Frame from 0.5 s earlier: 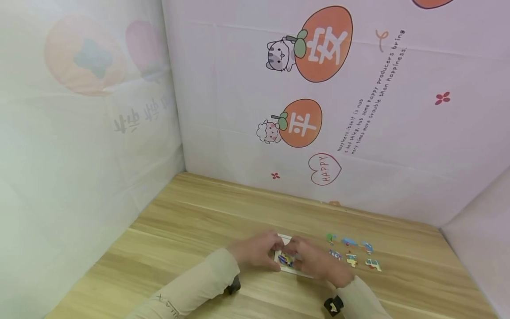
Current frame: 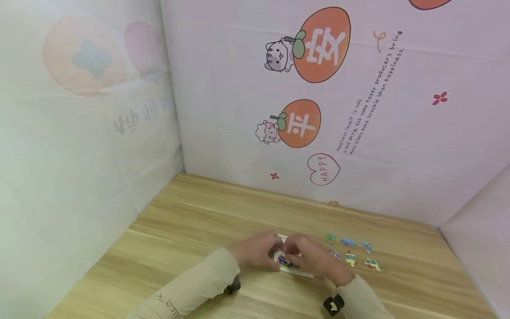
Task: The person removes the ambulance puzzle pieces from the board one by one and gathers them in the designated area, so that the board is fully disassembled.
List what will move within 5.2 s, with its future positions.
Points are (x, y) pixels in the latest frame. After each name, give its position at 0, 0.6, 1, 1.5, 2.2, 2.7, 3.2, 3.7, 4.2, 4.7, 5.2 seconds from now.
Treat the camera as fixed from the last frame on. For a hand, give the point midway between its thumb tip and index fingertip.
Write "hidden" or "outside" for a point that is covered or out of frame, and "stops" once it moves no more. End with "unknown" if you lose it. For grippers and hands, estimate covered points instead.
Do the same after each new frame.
yellow puzzle piece with blue stripe: (284, 261) (300, 255) (325, 262) (338, 272) (338, 277) stops
right hand: (289, 257) (307, 251) (331, 256) (344, 265) (340, 267) (317, 263) (303, 268) stops

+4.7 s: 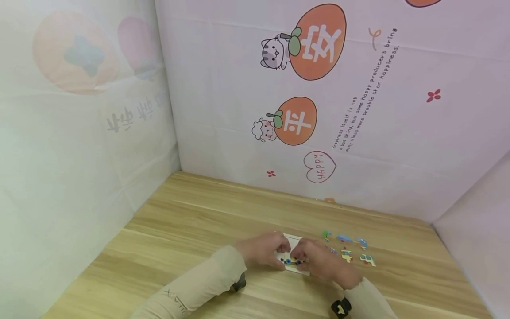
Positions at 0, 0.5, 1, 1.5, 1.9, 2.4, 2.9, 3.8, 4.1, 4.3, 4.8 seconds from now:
wide yellow puzzle piece with blue wheel: (288, 261) (289, 260) (291, 257) (293, 258) (298, 256) (330, 262) (355, 271) (353, 275) stops
right hand: (299, 265) (299, 263) (301, 254) (304, 256) (309, 253) (341, 259) (364, 268) (349, 265) (328, 261) (315, 261) (305, 266)

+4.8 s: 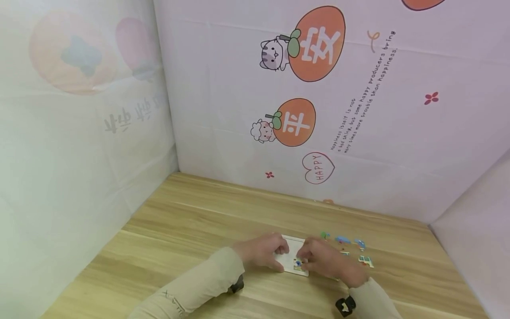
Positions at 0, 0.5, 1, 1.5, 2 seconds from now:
yellow corner puzzle piece with blue wheel: (299, 264) (300, 264) (311, 263) (349, 269) (379, 280)
right hand: (304, 267) (306, 260) (318, 257) (355, 266) (385, 274)

